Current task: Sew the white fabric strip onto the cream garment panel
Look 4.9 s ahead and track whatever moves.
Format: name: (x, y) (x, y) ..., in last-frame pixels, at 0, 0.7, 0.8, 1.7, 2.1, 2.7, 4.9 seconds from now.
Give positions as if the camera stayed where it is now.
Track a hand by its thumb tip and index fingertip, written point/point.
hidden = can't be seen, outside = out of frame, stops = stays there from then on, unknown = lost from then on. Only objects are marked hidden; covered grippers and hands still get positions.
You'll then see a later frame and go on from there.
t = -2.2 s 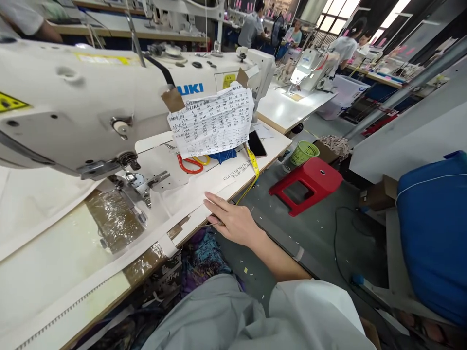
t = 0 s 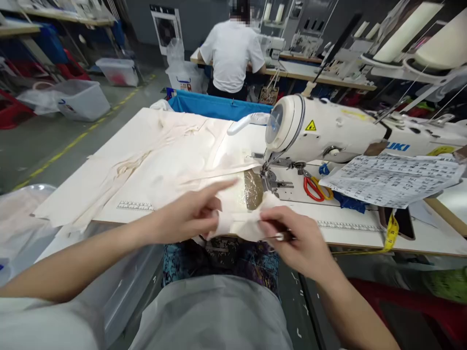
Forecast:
cream garment panel with sewn straps: (237, 219) (247, 78) (247, 82) hidden hidden hidden hidden
sheer white fabric piece: hidden hidden hidden hidden (164, 171) (248, 223) (277, 230)
wooden-handled awl: (281, 235) (268, 207) (267, 208) (264, 216) (258, 202) (256, 184) hidden
left hand: (216, 219)/(230, 195) (245, 74)/(246, 70) (248, 76)/(248, 70) (95, 188)/(98, 194) (153, 165)/(157, 166) (248, 216)/(244, 219) (264, 196)/(264, 179)
right hand: (269, 224)/(263, 224) (267, 202)/(255, 192) (267, 202)/(255, 192) (259, 210)/(255, 205) (251, 191)/(246, 184) (240, 186)/(238, 185) unknown

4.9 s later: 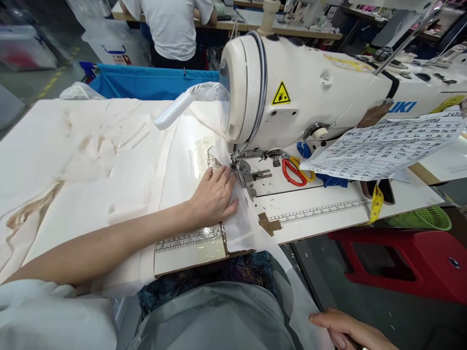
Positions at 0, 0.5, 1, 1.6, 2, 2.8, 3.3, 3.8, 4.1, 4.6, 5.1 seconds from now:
sheer white fabric piece: (259, 238) (260, 238) (263, 236) (259, 230) (254, 225) (241, 225) (239, 219) (240, 213) (253, 233) (247, 219) (237, 192)
wooden-handled awl: hidden hidden hidden (303, 276) (292, 260) (277, 259) (274, 251) (271, 243) (286, 261) (247, 247) (259, 220)
left hand: (238, 199)/(235, 175) (238, 200)/(239, 185) (237, 199)/(238, 184) (237, 198)/(238, 185) (232, 191)/(236, 180) (231, 186)/(234, 174) (235, 197)/(239, 184) (234, 193)/(237, 180) (230, 184)/(234, 178) (232, 175)/(231, 175) (234, 176)/(233, 174)

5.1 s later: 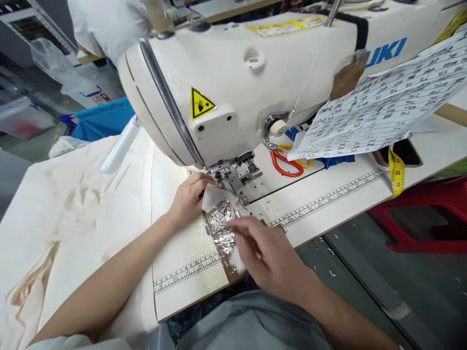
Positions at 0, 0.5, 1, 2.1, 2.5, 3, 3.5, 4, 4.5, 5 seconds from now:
sheer white fabric piece: (223, 209) (225, 216) (225, 214) (248, 269) (253, 276) (254, 271) (246, 271) (239, 276) (237, 249) (233, 241)
wooden-handled awl: (248, 239) (238, 208) (235, 204) (260, 278) (274, 295) (284, 279) (274, 267) (259, 256) (259, 225) (253, 215)
left hand: (218, 189)/(218, 188) (218, 191)/(218, 189) (216, 186)/(216, 188) (215, 199)/(225, 195) (215, 206)/(227, 193) (216, 204)/(226, 191) (214, 203)/(223, 189) (211, 196)/(223, 191) (210, 196)/(223, 192) (212, 202)/(225, 196)
right hand: (239, 236)/(228, 227) (239, 208)/(234, 205) (237, 206)/(232, 205) (260, 280)/(245, 277) (276, 302)/(256, 293) (274, 282)/(264, 281) (260, 271)/(251, 269) (246, 254)/(240, 249) (243, 230)/(240, 226) (242, 223)/(236, 221)

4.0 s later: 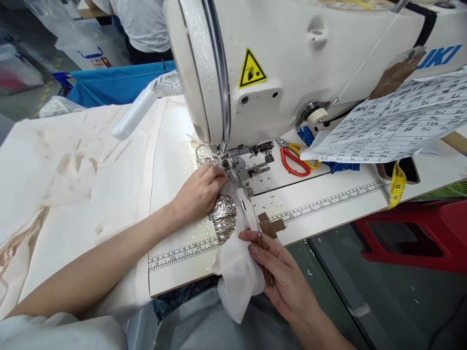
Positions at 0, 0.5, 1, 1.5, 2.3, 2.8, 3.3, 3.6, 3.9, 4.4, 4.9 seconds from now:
sheer white fabric piece: (239, 262) (240, 237) (236, 229) (230, 223) (223, 234) (220, 235) (228, 225) (225, 200) stops
wooden-handled awl: (263, 245) (265, 216) (260, 206) (252, 207) (256, 222) (242, 236) (248, 223) (244, 191) (241, 191) stops
left hand: (218, 182)/(229, 180) (217, 183)/(229, 181) (219, 188)/(232, 184) (219, 185)/(228, 176) (224, 177)/(223, 179) (224, 177)/(225, 176) (222, 171)/(222, 176) (222, 171)/(222, 176) (226, 170)/(222, 174) stops
right hand: (252, 241)/(242, 237) (250, 219)/(244, 215) (248, 212)/(241, 210) (245, 210)/(236, 208) (247, 225)/(236, 216) (230, 237)/(215, 231) (238, 225)/(232, 213) (247, 199)/(240, 191) (246, 197)/(239, 190) (248, 196)/(241, 188) (244, 198)/(240, 189)

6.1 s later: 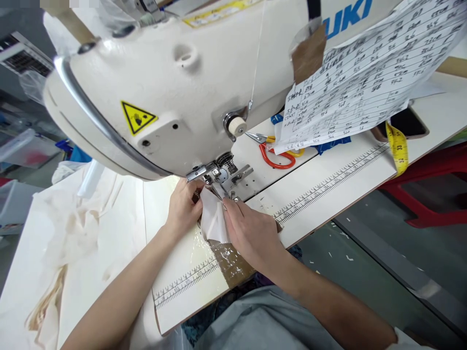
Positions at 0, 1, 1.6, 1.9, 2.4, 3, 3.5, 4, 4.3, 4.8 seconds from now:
sheer white fabric piece: (213, 216) (222, 242) (229, 249) (236, 249) (234, 242) (228, 234) (218, 225) (217, 221) (206, 204) (194, 192)
wooden-handled awl: (223, 204) (241, 240) (247, 255) (246, 244) (243, 231) (235, 228) (228, 218) (235, 233) (256, 239) (268, 232)
left hand: (204, 191)/(206, 190) (202, 200)/(216, 197) (208, 214)/(217, 198) (213, 215)/(215, 192) (215, 217)/(216, 194) (215, 221)/(220, 199) (206, 208)/(212, 192) (219, 219)/(221, 200) (219, 218)/(221, 199) (219, 222)/(220, 200)
right hand: (229, 211)/(224, 200) (245, 244)/(237, 235) (255, 259)/(243, 245) (255, 248)/(245, 237) (251, 235)/(242, 227) (242, 233)/(233, 225) (231, 226)/(224, 219) (237, 240)/(229, 232) (256, 247)/(246, 236) (264, 239)/(257, 229)

